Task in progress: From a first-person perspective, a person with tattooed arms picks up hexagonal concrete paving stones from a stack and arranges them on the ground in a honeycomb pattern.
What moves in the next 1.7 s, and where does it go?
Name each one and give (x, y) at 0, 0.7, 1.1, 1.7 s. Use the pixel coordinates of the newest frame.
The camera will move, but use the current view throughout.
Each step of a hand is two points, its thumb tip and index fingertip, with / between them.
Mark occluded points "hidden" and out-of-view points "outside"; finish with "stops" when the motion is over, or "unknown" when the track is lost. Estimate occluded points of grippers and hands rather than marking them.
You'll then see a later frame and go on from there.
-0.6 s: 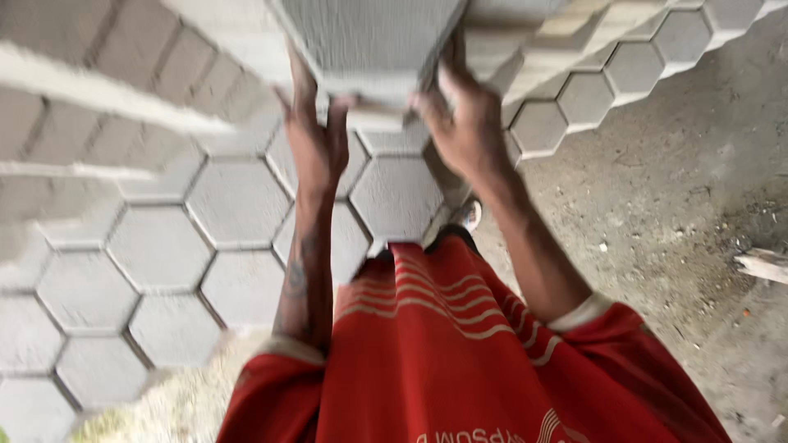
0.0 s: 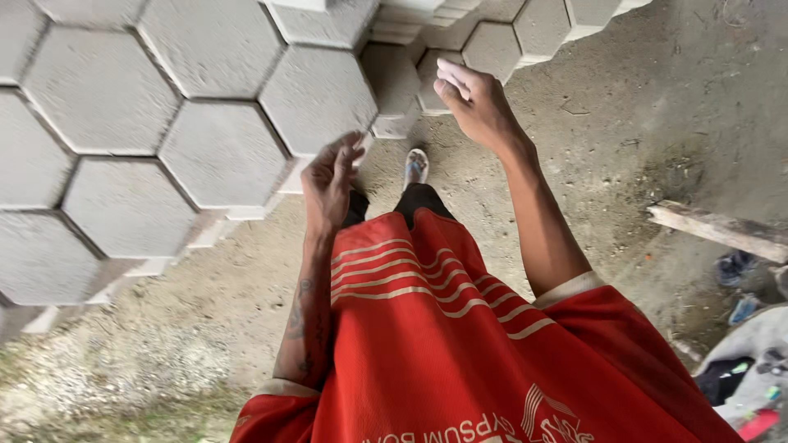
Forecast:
gray hexagonal concrete paver: (389, 79) (389, 79) (389, 79) (395, 98)
left hand: (348, 148)/(355, 136) (396, 162)/(394, 161) (394, 135)/(391, 138) (383, 138)/(390, 139)
right hand: (438, 88)/(440, 64) (438, 91)/(443, 88) (396, 72)/(409, 65) (415, 92)/(420, 81)

